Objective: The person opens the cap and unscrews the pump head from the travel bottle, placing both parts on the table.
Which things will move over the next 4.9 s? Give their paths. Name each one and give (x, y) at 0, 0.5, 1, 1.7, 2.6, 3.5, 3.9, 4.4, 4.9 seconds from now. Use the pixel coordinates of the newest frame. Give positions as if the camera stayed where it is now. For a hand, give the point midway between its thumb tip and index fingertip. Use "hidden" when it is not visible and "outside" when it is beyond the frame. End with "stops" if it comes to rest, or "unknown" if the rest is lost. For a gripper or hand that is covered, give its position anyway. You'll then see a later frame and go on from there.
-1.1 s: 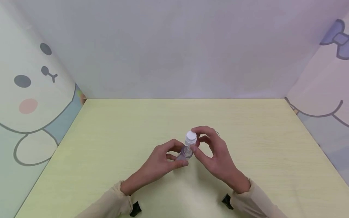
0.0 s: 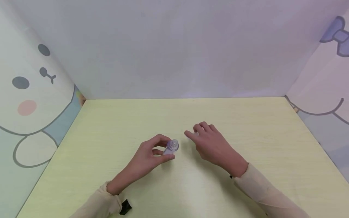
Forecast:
clear plastic travel bottle: (171, 148) (169, 148) (168, 146) (167, 143) (168, 136) stops
white pump head: (192, 136) (190, 139) (189, 143) (189, 138) (189, 125) (187, 123) (187, 123) (187, 127) (188, 131)
right hand: (194, 140) (193, 142) (191, 142) (193, 140) (197, 128) (186, 123) (186, 124) (188, 128) (191, 137)

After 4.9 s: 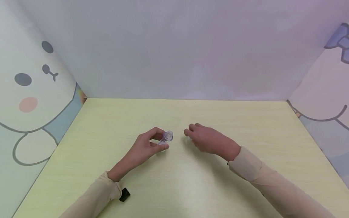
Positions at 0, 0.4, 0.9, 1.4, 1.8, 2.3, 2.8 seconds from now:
white pump head: (189, 133) (189, 137) (190, 141) (191, 141) (194, 141) stops
right hand: (192, 139) (194, 142) (194, 142) (194, 141) (198, 143) (206, 152) (212, 159)

